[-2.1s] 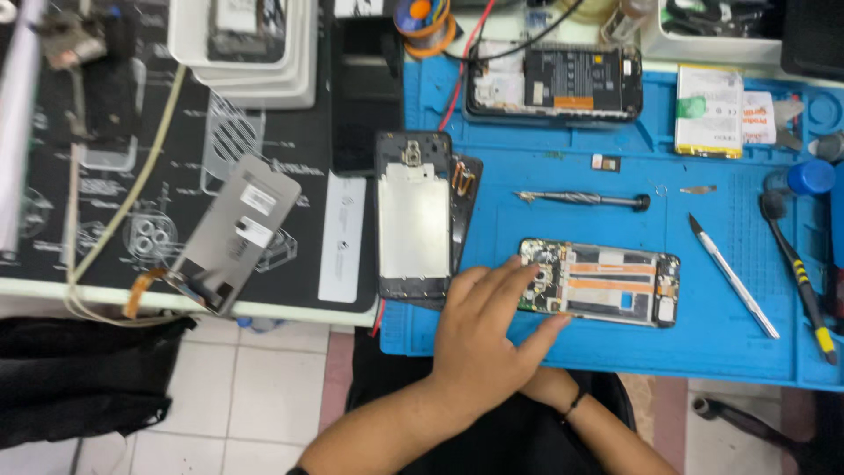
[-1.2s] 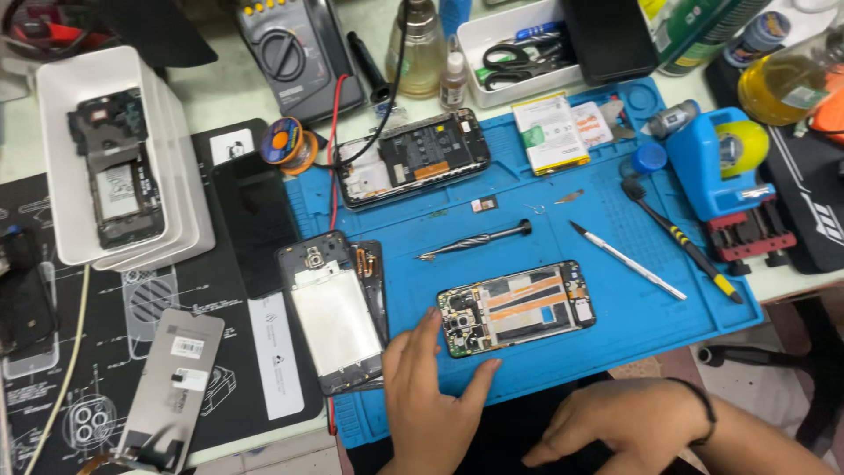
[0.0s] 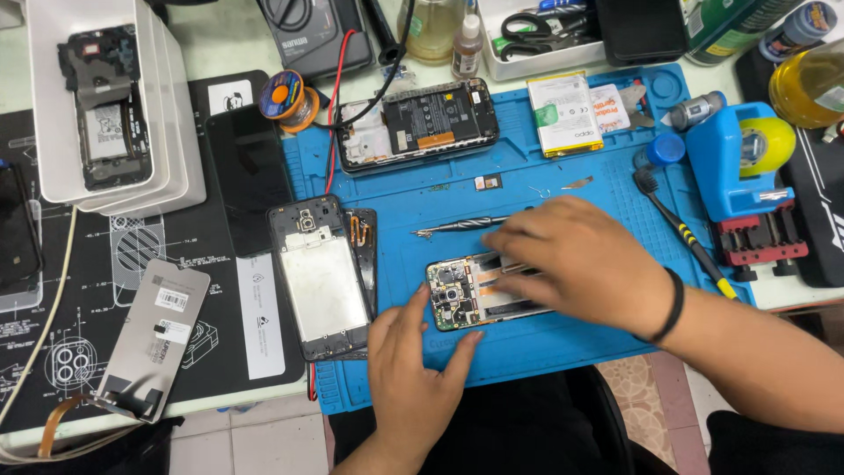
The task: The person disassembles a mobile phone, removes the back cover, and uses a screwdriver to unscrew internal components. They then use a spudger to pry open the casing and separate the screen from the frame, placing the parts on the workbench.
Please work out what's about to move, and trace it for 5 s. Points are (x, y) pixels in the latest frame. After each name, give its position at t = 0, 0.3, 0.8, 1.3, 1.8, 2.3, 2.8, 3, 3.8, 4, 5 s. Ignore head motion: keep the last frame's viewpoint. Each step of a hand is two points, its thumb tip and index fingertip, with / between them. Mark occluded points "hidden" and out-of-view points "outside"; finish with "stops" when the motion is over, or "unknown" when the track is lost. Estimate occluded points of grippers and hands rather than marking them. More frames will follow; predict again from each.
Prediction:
opened phone chassis: (502, 284) (504, 284) (477, 269) (487, 295) (494, 298) (494, 303) (494, 304) (508, 282) (461, 296) (456, 297) (458, 290)
left hand: (476, 333)/(424, 287) (478, 339)/(420, 290) (495, 324)/(457, 265) (461, 320)/(449, 256) (462, 329)/(457, 259) (455, 331)/(443, 263) (454, 329)/(442, 265) (445, 318)/(415, 263) (444, 323)/(443, 272) (437, 325)/(444, 276) (409, 309)/(435, 268)
right hand: (506, 289)/(486, 241) (526, 330)/(496, 248) (467, 317)/(529, 241) (530, 301)/(521, 263) (544, 307)/(531, 276) (540, 313)/(534, 281) (540, 315)/(532, 285) (545, 311)/(556, 276) (476, 331)/(494, 278) (464, 349)/(470, 293) (445, 380)/(464, 294)

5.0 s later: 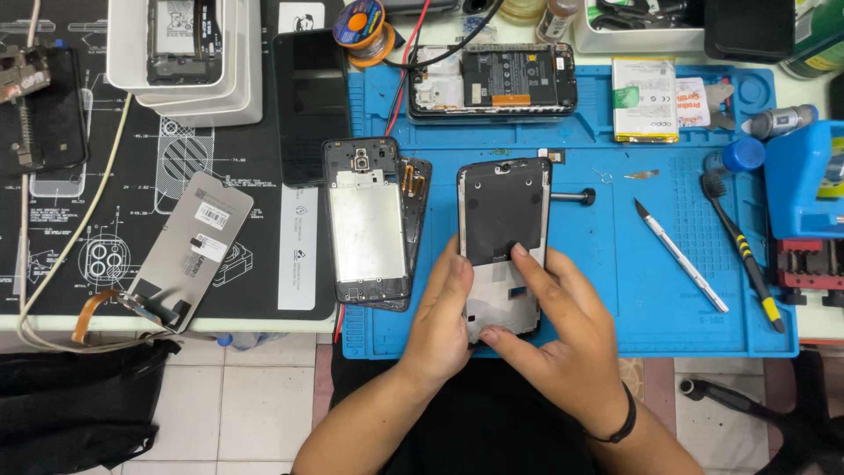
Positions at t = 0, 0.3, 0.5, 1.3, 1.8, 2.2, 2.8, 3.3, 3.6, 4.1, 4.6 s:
opened phone chassis: (504, 251) (509, 254) (517, 263) (517, 265) (509, 256) (506, 249) (510, 252) (515, 261) (520, 266) (525, 272) (523, 278)
silver craft knife: (682, 256) (682, 256) (682, 256) (682, 256) (682, 256) (682, 256) (691, 246) (754, 288) (707, 275) (679, 278) (686, 275)
left hand: (458, 256)/(486, 223) (458, 258)/(498, 229) (466, 262)/(507, 236) (471, 255)/(519, 233) (465, 253)/(512, 234) (466, 254)/(511, 226) (467, 257)/(511, 226) (471, 252)/(520, 232) (474, 255)/(520, 237) (478, 260)/(527, 247) (478, 266)/(526, 251)
right hand: (483, 334)/(521, 250) (497, 323)/(529, 249) (529, 291)/(567, 210) (570, 183)/(597, 184) (643, 232)/(649, 217) (691, 246)/(692, 230) (674, 236)/(680, 199) (672, 248)/(677, 222) (618, 232)/(640, 209) (598, 232)/(621, 212) (599, 229)/(622, 215)

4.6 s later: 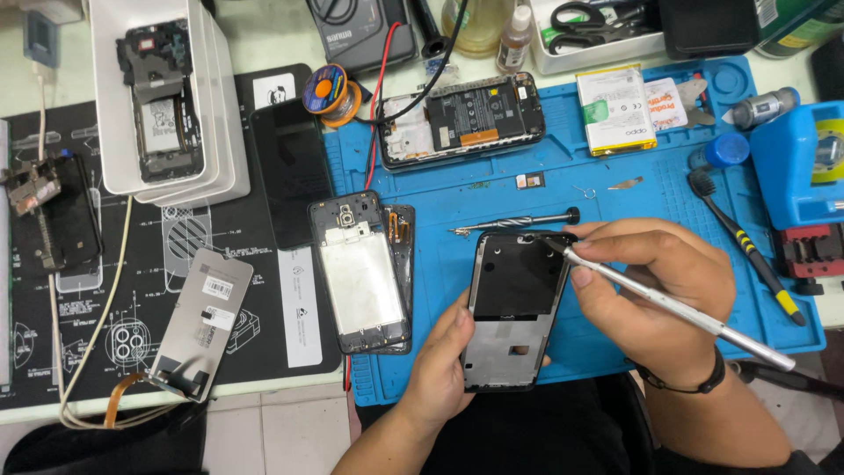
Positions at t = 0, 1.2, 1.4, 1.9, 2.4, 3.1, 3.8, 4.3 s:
silver craft knife: (666, 302) (669, 294) (675, 289) (673, 294) (672, 282) (672, 279) (672, 275) (668, 281)

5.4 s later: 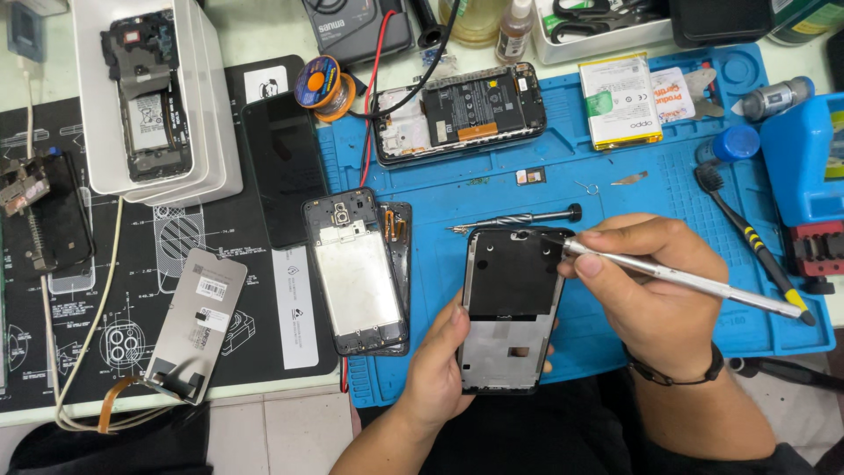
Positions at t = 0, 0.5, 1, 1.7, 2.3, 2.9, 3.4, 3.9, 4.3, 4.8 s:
opened phone chassis: (509, 310) (513, 312) (509, 311) (513, 310) (514, 309) (511, 309) (512, 309) (505, 306) (509, 303) (494, 279)
silver craft knife: (670, 274) (664, 277) (671, 272) (666, 273) (670, 264) (679, 267) (684, 261) (729, 268) (781, 289) (747, 255)
left hand: (460, 305)/(520, 280) (466, 304)/(526, 291) (460, 303)/(520, 283) (465, 303)/(524, 290) (468, 304)/(520, 282) (464, 303)/(519, 280) (464, 305)/(520, 284) (455, 300)/(508, 274) (456, 297)/(515, 276) (459, 297)/(489, 251)
right hand: (583, 256)/(597, 251) (577, 259)/(588, 244) (581, 254)/(594, 241) (576, 256)/(586, 241) (586, 254)/(596, 239) (591, 251)/(603, 244) (598, 249)/(606, 242) (656, 247)/(642, 253) (699, 254)/(697, 231) (631, 268)/(631, 221)

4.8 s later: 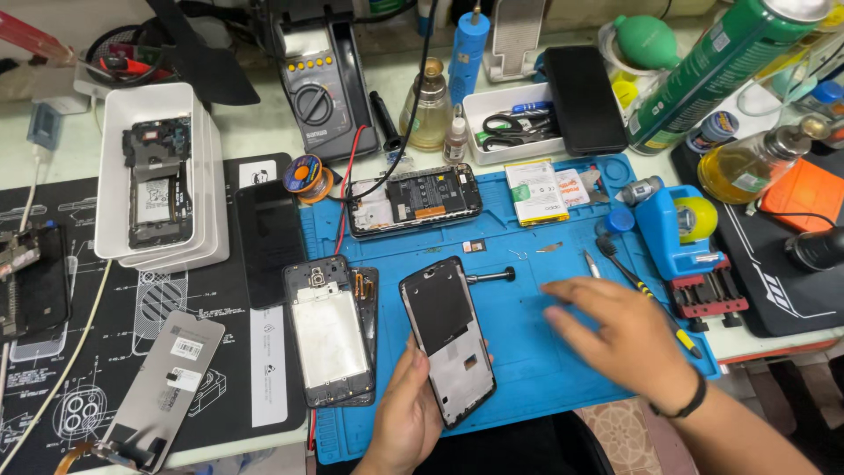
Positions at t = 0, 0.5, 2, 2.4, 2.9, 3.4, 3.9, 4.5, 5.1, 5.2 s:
opened phone chassis: (448, 340) (464, 325) (504, 333) stops
small thin metal blade: hidden hidden hidden outside outside outside (641, 57) (609, 240) (468, 346) (467, 347)
left hand: (420, 352)/(443, 315) (458, 397)/(448, 335) (464, 376)/(406, 310) (465, 382)/(408, 310) (463, 380)/(409, 311) (466, 383)/(411, 315) (468, 383)/(412, 315) (472, 385)/(418, 312) stops
right hand: (551, 322)/(546, 286) (481, 395)/(487, 306) outside outside outside outside (638, 177)/(617, 134) (587, 265)/(562, 221) (484, 348)/(480, 337) (483, 352)/(479, 341)

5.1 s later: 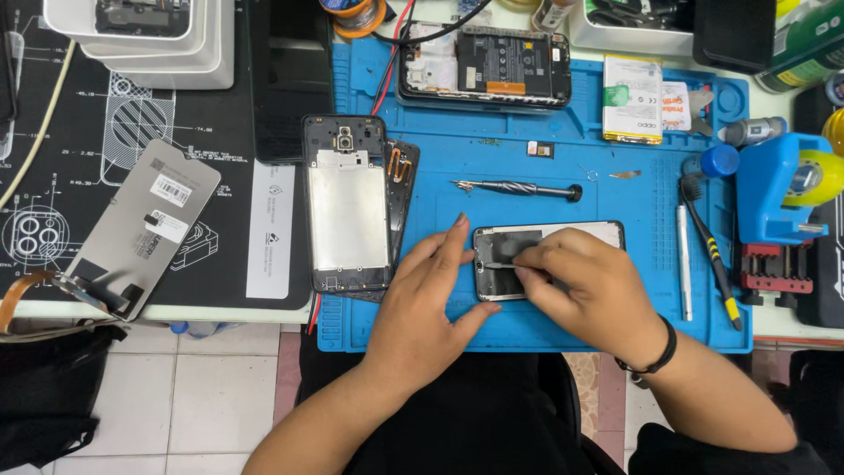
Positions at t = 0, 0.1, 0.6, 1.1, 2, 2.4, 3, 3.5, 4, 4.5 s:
opened phone chassis: (549, 261) (549, 261) (549, 261) (549, 261) (549, 261) (549, 261) (561, 257) (571, 262) (570, 264) (562, 270)
small thin metal blade: (502, 267) (500, 266) (494, 267) (495, 268) (495, 270) (502, 263) (575, 240) (554, 259) (532, 273) (522, 274)
left hand: (496, 310)/(464, 215) (494, 312)/(462, 218) (494, 309)/(462, 217) (494, 309)/(459, 217) (495, 312)/(461, 220) (495, 312)/(460, 220) (502, 284)/(433, 214) (503, 288)/(439, 215) (503, 293)/(446, 217) (504, 299)/(450, 219)
right hand: (522, 273)/(521, 260) (517, 276)/(517, 263) (510, 274)/(509, 264) (511, 272)/(511, 264) (509, 273)/(510, 267) (524, 262)/(526, 258) (588, 248)/(585, 247) (569, 272)/(570, 261) (541, 274)/(551, 265) (528, 274)/(538, 269)

